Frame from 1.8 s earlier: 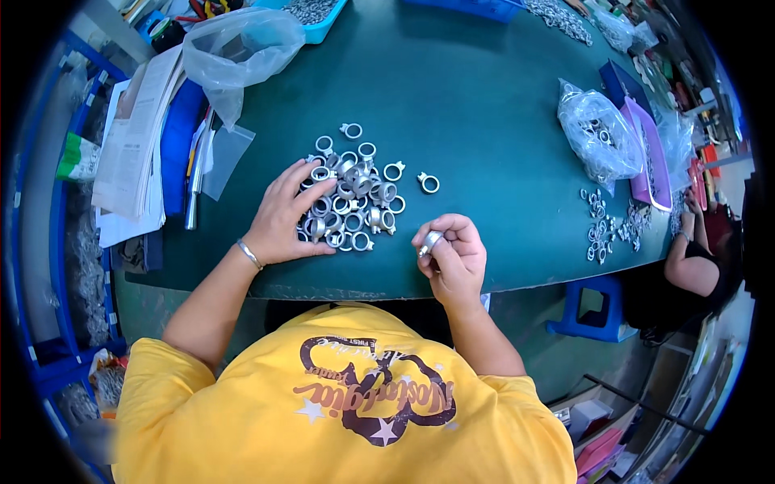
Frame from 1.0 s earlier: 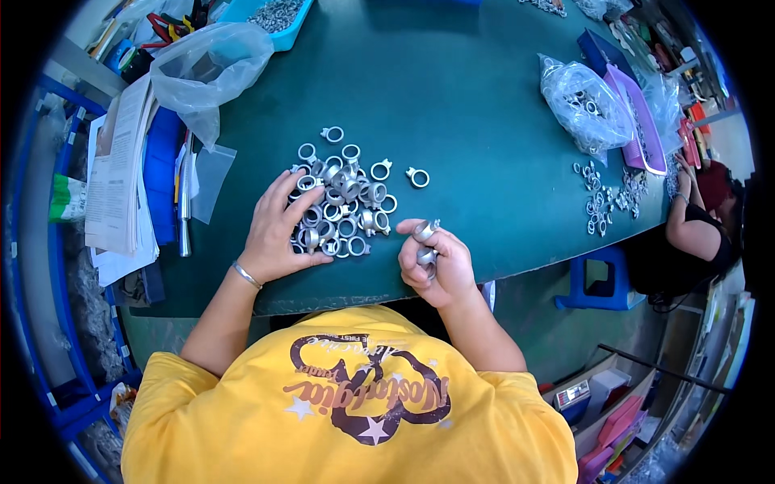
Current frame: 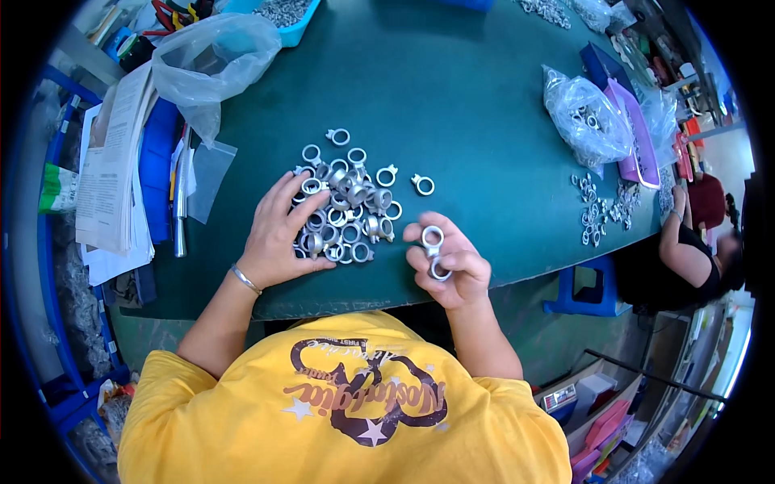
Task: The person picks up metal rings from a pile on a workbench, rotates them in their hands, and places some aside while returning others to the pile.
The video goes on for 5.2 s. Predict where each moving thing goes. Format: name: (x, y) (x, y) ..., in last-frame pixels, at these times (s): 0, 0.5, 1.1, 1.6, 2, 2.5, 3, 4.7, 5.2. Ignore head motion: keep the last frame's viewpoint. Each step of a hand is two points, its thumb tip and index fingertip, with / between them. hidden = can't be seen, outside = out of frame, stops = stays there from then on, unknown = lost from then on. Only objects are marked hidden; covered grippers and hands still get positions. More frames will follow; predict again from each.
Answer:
silver metal ring: (440, 269) (447, 210) (438, 263) (444, 249) (449, 277) (477, 324) hidden hidden hidden
silver metal ring: (424, 185) (416, 197) (429, 239) (420, 242) (448, 253) (478, 315) hidden hidden hidden
silver metal ring: (385, 227) (385, 227) (385, 227) (385, 227) (385, 227) (385, 227) (385, 227) (421, 253) (430, 244)
right hand: (442, 244)/(425, 213) (420, 206)/(424, 198) (427, 234)/(417, 225) (421, 238)/(412, 226) (441, 252)/(436, 234) (481, 305)/(475, 304) (406, 234)/(414, 224) (425, 247)/(414, 235) (430, 239)/(431, 213)

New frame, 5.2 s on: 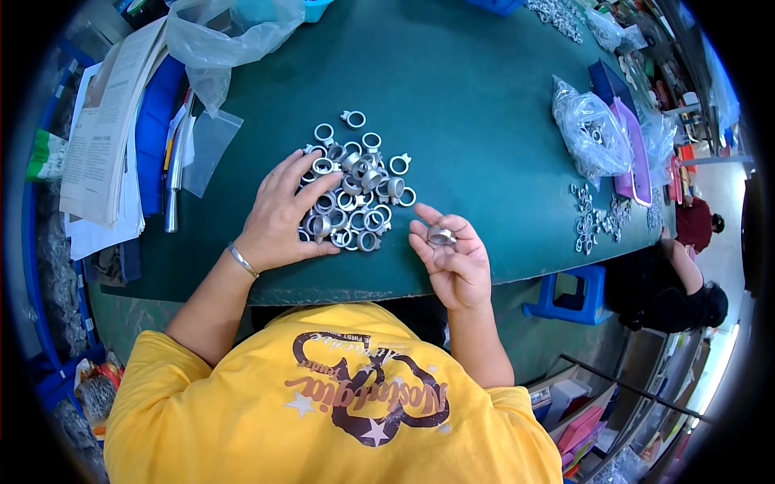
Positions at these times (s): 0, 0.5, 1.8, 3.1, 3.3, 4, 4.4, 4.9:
silver metal ring: (441, 236) hidden (440, 258) (440, 226) (440, 222) (435, 252) (442, 247) hidden
silver metal ring: (395, 188) (397, 194) (440, 229) hidden hidden hidden hidden hidden
silver metal ring: (406, 196) (406, 196) (406, 196) (405, 199) (409, 210) (427, 225) (423, 234) (430, 226)
right hand: (438, 231)/(440, 205) (390, 206)/(403, 183) (437, 231)/(409, 215) (406, 211)/(410, 202) (408, 227)/(417, 219) (424, 223)/(408, 221) (426, 227)/(417, 214) (408, 177)/(411, 177)

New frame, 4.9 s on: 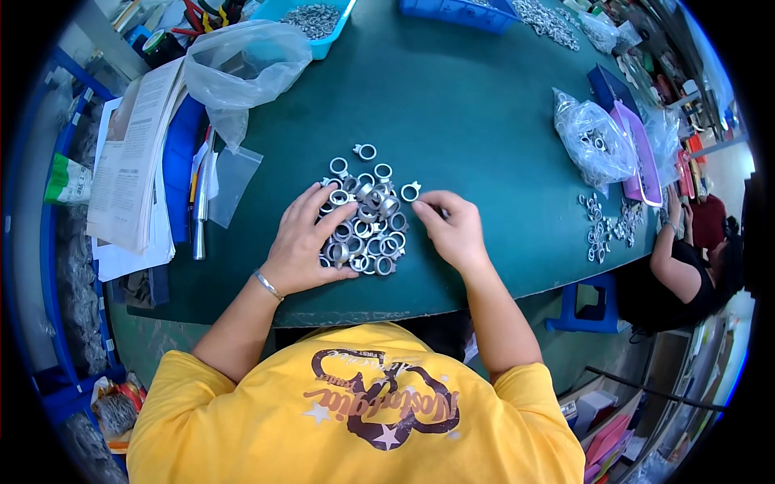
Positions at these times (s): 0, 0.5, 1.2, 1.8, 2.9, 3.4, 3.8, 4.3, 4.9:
silver metal ring: (440, 249) (448, 241) (445, 259) (442, 263) (434, 273) (435, 274) (431, 274) (437, 273) (440, 268)
silver metal ring: (409, 192) (421, 229) (417, 242) (416, 244) (429, 259) (430, 256) (426, 259) (435, 252) (416, 266)
right hand: (418, 204)/(421, 203) (420, 246)/(427, 239) (417, 256)/(425, 244) (417, 259)/(423, 246) (427, 253)/(416, 250) (430, 255)/(417, 252) (425, 256)/(415, 252) (434, 250)/(415, 250) (413, 259)/(422, 250)

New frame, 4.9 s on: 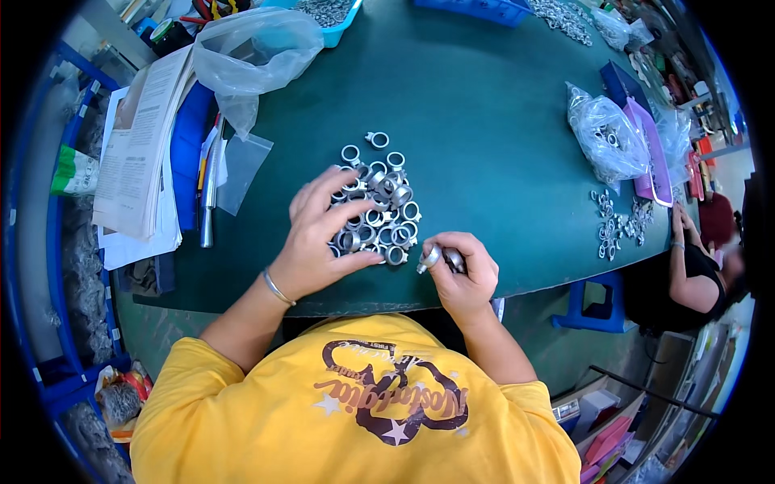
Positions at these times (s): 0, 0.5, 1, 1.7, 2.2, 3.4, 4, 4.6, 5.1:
silver metal ring: (454, 259) (444, 271) (440, 273) hidden hidden hidden hidden hidden hidden
silver metal ring: (430, 257) (423, 262) (415, 274) (410, 293) (413, 296) (519, 335) hidden hidden hidden
pile of silver metal rings: (377, 208) (377, 208) (377, 208) (377, 208) (377, 208) (368, 208) (397, 188) (411, 175) (411, 175)
left hand: (373, 262)/(373, 210) (416, 271)/(414, 263) (408, 266)/(411, 270) (396, 296)/(404, 277) (399, 304)/(410, 284) (352, 285)/(345, 190) (400, 244)/(401, 183) (415, 250)/(418, 224) (429, 272)/(435, 261)
right hand: (426, 249)/(436, 241) (417, 258)/(433, 249) (410, 262)/(433, 248) (406, 305)/(418, 290) (409, 308)/(418, 296) (514, 313)/(510, 323) (544, 304)/(547, 303) (437, 259)/(445, 254) (441, 264)/(452, 249)

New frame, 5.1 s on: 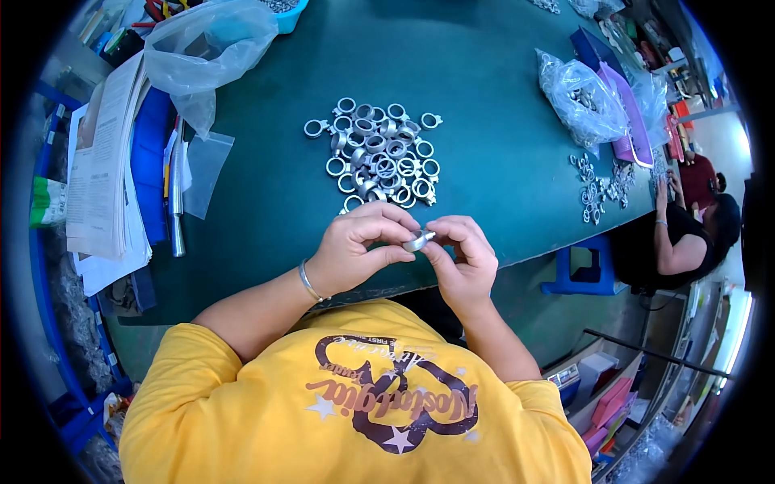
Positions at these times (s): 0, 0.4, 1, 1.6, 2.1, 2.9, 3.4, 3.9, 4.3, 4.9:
silver metal ring: (418, 242) (413, 239) (413, 243) (458, 238) (441, 238) (442, 249) (438, 250) (441, 253) (443, 254) (446, 257)
silver metal ring: hidden hidden hidden hidden (416, 222) (414, 244) (411, 243) (407, 238) (409, 246) (446, 226)
left hand: (409, 253)/(413, 242) (406, 256)/(407, 237) (404, 250)/(404, 226) (373, 215)/(376, 212) (391, 234)/(392, 220) (397, 245)/(397, 236) (398, 244)/(397, 230) (404, 257)/(402, 244) (401, 260)/(403, 249) (386, 227)/(378, 237)
right hand: (419, 243)/(430, 227) (420, 246)/(443, 214) (410, 250)/(410, 232) (452, 226)/(449, 211) (410, 235)/(416, 227) (403, 258)/(410, 226) (404, 259)/(408, 229) (413, 237)/(410, 221) (412, 241)/(410, 225) (452, 241)/(445, 221)

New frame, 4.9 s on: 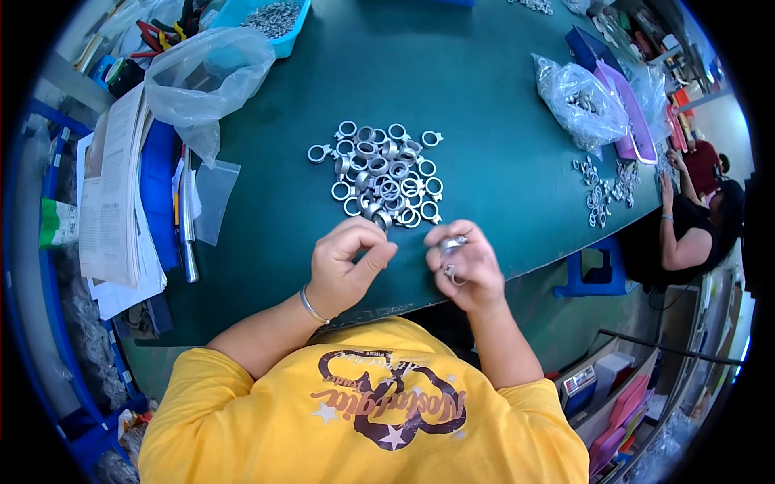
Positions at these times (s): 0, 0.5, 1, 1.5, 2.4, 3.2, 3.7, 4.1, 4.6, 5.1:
silver metal ring: (453, 273) (449, 270) (445, 265) (446, 268) (437, 285) (443, 271) (446, 262) (441, 262) (514, 301) hidden
silver metal ring: (430, 211) (422, 240) (420, 255) (422, 264) (427, 261) hidden hidden hidden hidden hidden
silver metal ring: (434, 186) (434, 186) (434, 186) (434, 186) (434, 186) (414, 244) (423, 253) (415, 258) (512, 285) hidden
left hand: (393, 248)/(386, 257) (408, 257)/(405, 245) (413, 272)/(415, 264) (411, 271)/(415, 264) (400, 253)/(401, 244) (409, 259)/(408, 243) (410, 271)/(414, 260) (413, 274)/(413, 256) (386, 245)/(383, 221) (350, 215)/(347, 194)
right hand: (458, 257)/(451, 239) (425, 252)/(427, 242) (413, 275)/(417, 243) (412, 281)/(416, 251) (433, 259)/(411, 240) (419, 253)/(422, 246) (412, 272)/(415, 241) (414, 263)/(418, 233) (519, 280)/(514, 271) (534, 272)/(537, 266)

